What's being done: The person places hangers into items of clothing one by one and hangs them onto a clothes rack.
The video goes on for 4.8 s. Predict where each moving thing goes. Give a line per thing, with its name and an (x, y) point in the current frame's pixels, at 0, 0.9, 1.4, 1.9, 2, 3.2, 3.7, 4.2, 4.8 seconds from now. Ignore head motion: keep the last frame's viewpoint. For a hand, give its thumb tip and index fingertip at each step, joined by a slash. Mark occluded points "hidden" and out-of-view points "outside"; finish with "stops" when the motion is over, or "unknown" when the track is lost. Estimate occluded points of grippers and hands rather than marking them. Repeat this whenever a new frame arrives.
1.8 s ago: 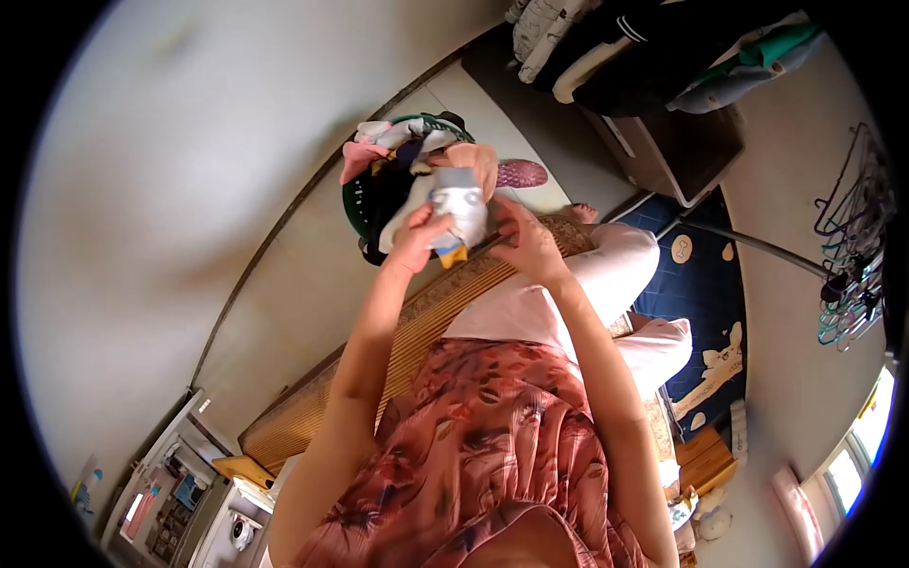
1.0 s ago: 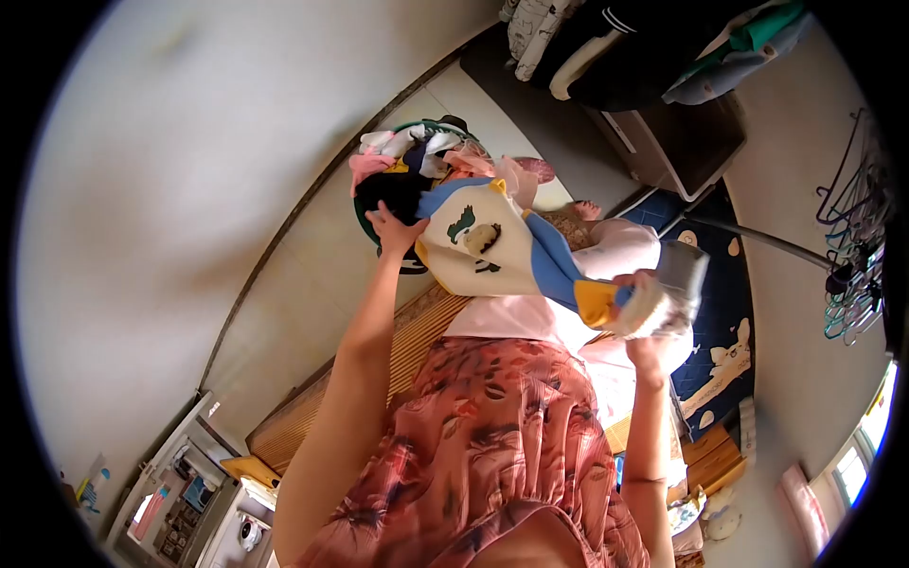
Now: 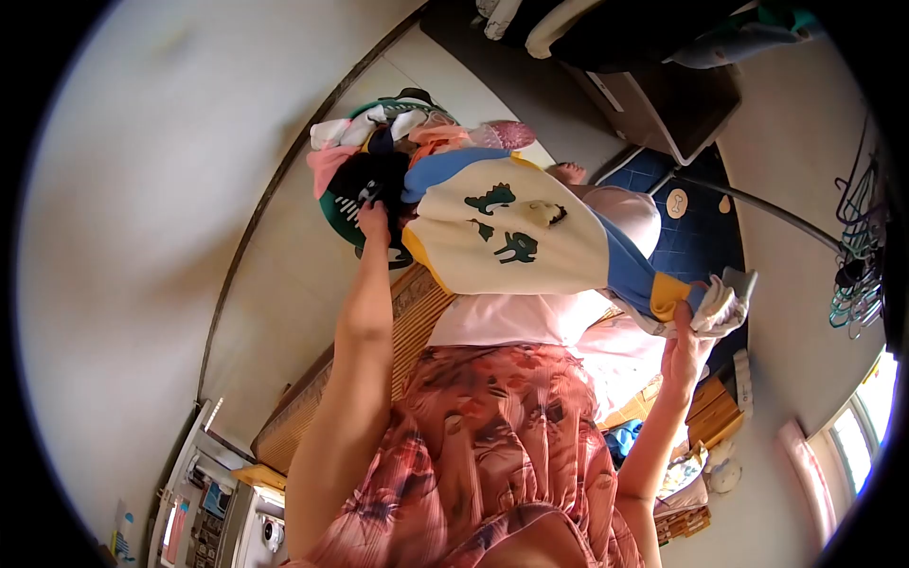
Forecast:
cream dinosaur sweatshirt with blue sleeves: (514, 230) (546, 205) (474, 92) (624, 253) (638, 248) (765, 402) (706, 506) (665, 435) (665, 435)
white zip jacket with pink paw prints: (486, 138) (625, 281) (564, 232) (703, 339) (703, 331) (749, 409) (633, 547) (570, 461) (609, 470)
black garment: (369, 182) (447, 146) (477, 162) (518, 186) (528, 180) hidden (670, 556) (597, 401) hidden
white patterned garment with gray cuffs: (720, 305) (731, 290) (724, 248) (840, 371) (844, 361) (735, 480) outside (620, 511) (620, 511)
left hand: (380, 199)/(381, 200) (470, 203)/(464, 178) (303, 81)/(308, 61) (563, 285)/(586, 216) (583, 283)/(593, 208) (768, 456)/(767, 451) (729, 531)/(717, 540) (645, 386)/(655, 372) (625, 440)/(626, 436)
right hand: (676, 306)/(716, 284) (688, 283)/(705, 264) (702, 258)/(695, 244) (804, 376)/(806, 355) (809, 368)/(809, 347) (713, 449)/(719, 459) outside (579, 480)/(581, 495) (611, 458)/(613, 455)

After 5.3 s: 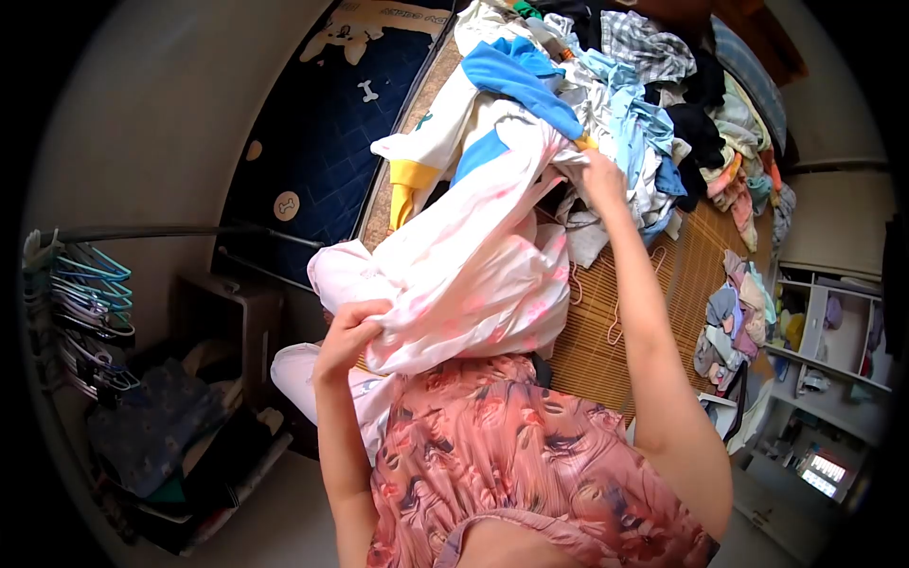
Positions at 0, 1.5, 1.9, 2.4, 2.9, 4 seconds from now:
white zip jacket with pink paw prints: (469, 270) (360, 348) (378, 338) (345, 349) (294, 317) (320, 356)
black garment: hidden (358, 228) (423, 206) (405, 276) stops
white patterned garment with gray cuffs: (594, 163) (490, 259) stops
left hand: (376, 325)/(391, 320) (283, 418)/(270, 400) (286, 398)/(277, 383) (271, 399)/(258, 382) (278, 434)/(261, 417) (379, 389)/(316, 351)
right hand: (589, 168)/(584, 152) (415, 235)/(374, 227) (491, 159)/(461, 137) (405, 269)/(385, 245) (394, 143)/(384, 138) (352, 371)/(336, 357)

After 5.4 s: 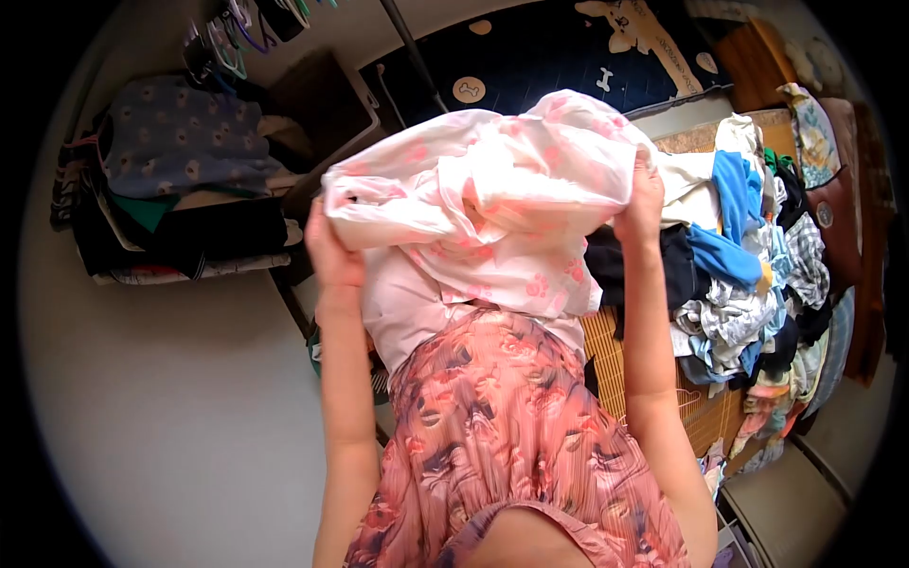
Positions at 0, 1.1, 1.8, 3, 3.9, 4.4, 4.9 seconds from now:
white zip jacket with pink paw prints: (490, 192) (468, 215) (424, 181) (497, 242) (474, 241) (468, 231) (470, 241)
left hand: (320, 197)/(337, 186) (358, 206)/(375, 186) (287, 170)/(293, 167) (388, 267)/(379, 269) (425, 268)/(411, 225) (394, 288)/(396, 268) (206, 106)/(209, 94)
right hand: (641, 147)/(616, 140) (513, 229)/(541, 225) (480, 94)/(478, 79) (638, 203)/(636, 182) (511, 254)/(493, 215) (512, 267)/(499, 243) (254, 141)/(218, 112)

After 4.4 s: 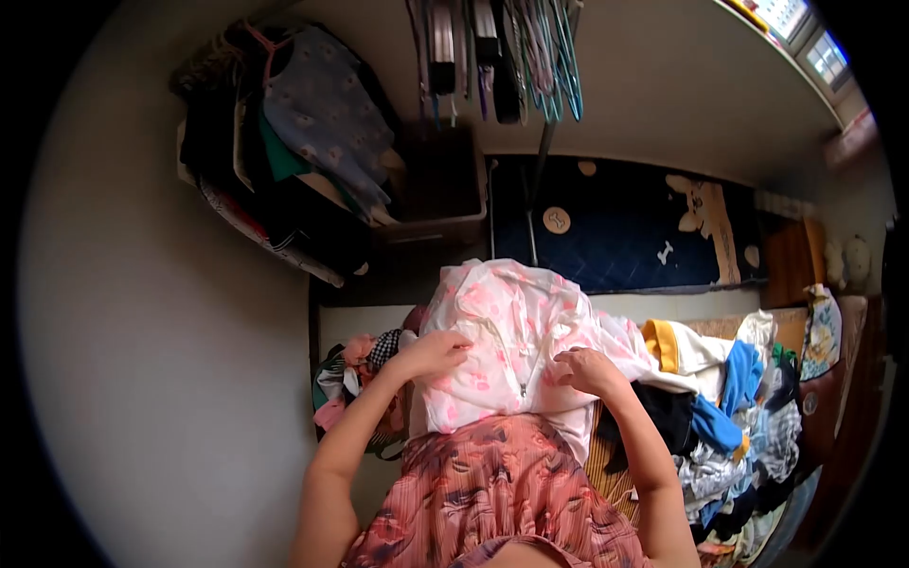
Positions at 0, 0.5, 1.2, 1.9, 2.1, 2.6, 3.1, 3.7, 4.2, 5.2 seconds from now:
purple hanger: (420, 68) (420, 68) (384, 38) (502, 264) (514, 309) (530, 351) (518, 358) (602, 346) (591, 351) (610, 363)
left hand: (462, 358)/(469, 344) (416, 126)/(415, 116) (388, 128)/(403, 129) (497, 308)/(476, 274) (542, 302)/(537, 279) (547, 291)/(548, 294) (559, 310)/(561, 302) (494, 305)/(476, 316) (475, 289)/(468, 305) (554, 323)/(548, 321)
right hand: (559, 381)/(556, 360) (456, 190)/(443, 147) (412, 178)/(410, 129) (536, 317)/(522, 283) (556, 334)/(542, 305) (570, 353)/(569, 347) (566, 367)/(565, 359) (630, 337)/(627, 339) (620, 342)/(613, 339) (634, 349)/(625, 351)

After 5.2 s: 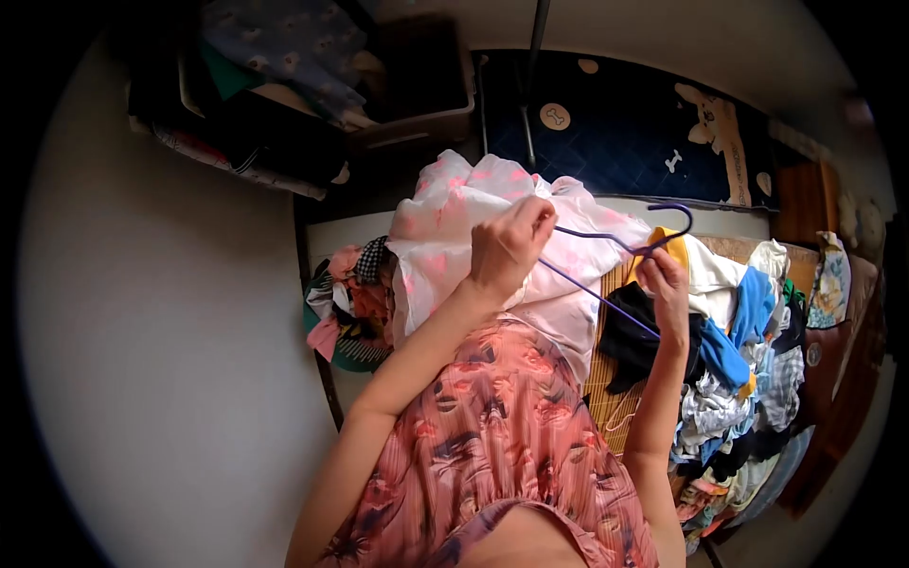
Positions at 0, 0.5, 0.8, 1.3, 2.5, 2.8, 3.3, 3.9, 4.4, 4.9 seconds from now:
white zip jacket with pink paw prints: (490, 248) (493, 244) (509, 219) (480, 236) (465, 241) (465, 239) (471, 155) (508, 125) (516, 150) (524, 141)
purple hanger: (618, 273) (600, 270) (630, 243) (616, 242) (445, 223) (441, 216) (446, 48) (453, 127) (470, 151) (498, 128)
left hand: (552, 221)/(545, 218) (596, 297)/(601, 283) (513, 245)/(517, 221) (428, 206)/(412, 199) (424, 232)/(415, 237) (409, 233)/(403, 238) (362, 70)/(363, 76) (404, 114)/(393, 123) (447, 152)/(439, 145) (484, 116)/(479, 107)
right hand: (646, 259)/(636, 260) (606, 244)/(597, 244) (621, 238)/(610, 227) (632, 237)/(622, 234) (549, 245)/(555, 236) (501, 208)/(515, 190) (647, 108)/(636, 95) (677, 127)/(661, 127) (671, 128)/(655, 128) (668, 110)/(648, 68)

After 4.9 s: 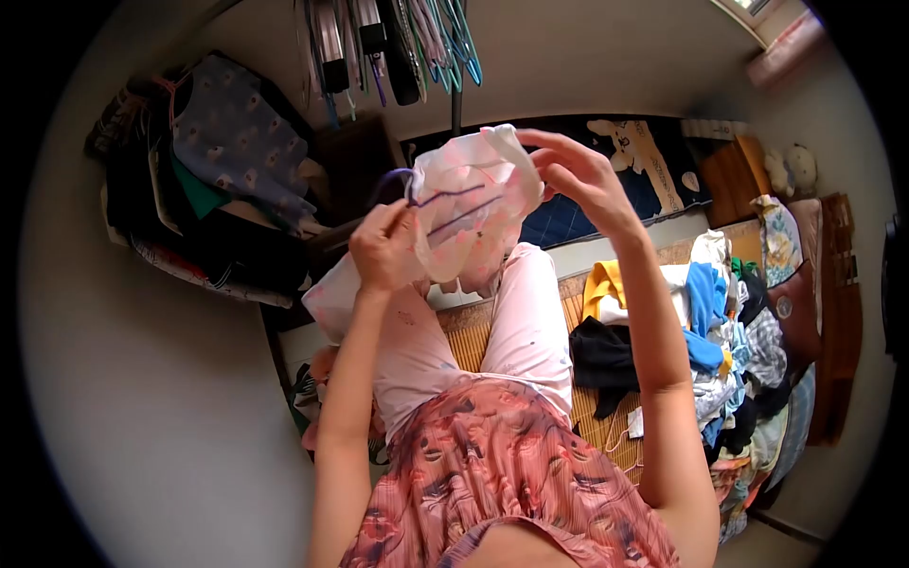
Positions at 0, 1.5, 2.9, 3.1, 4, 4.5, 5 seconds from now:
white zip jacket with pink paw prints: (454, 220) (456, 211) (550, 313) (550, 313) (554, 311) (551, 311) (544, 314)
purple hanger: (426, 216) (451, 159) (587, 278) stops
left hand: (410, 210)/(404, 204) (373, 181)/(368, 154) (526, 375)/(526, 371) (522, 378)/(524, 373) (524, 379)/(523, 376) (523, 385)/(518, 383) (519, 389)/(517, 385)
right hand: (542, 166)/(521, 137) (549, 156)/(536, 144) (574, 339)/(574, 328) (531, 362)/(537, 347) (537, 357)/(539, 349) (542, 352)/(543, 348) (604, 318)/(616, 308)

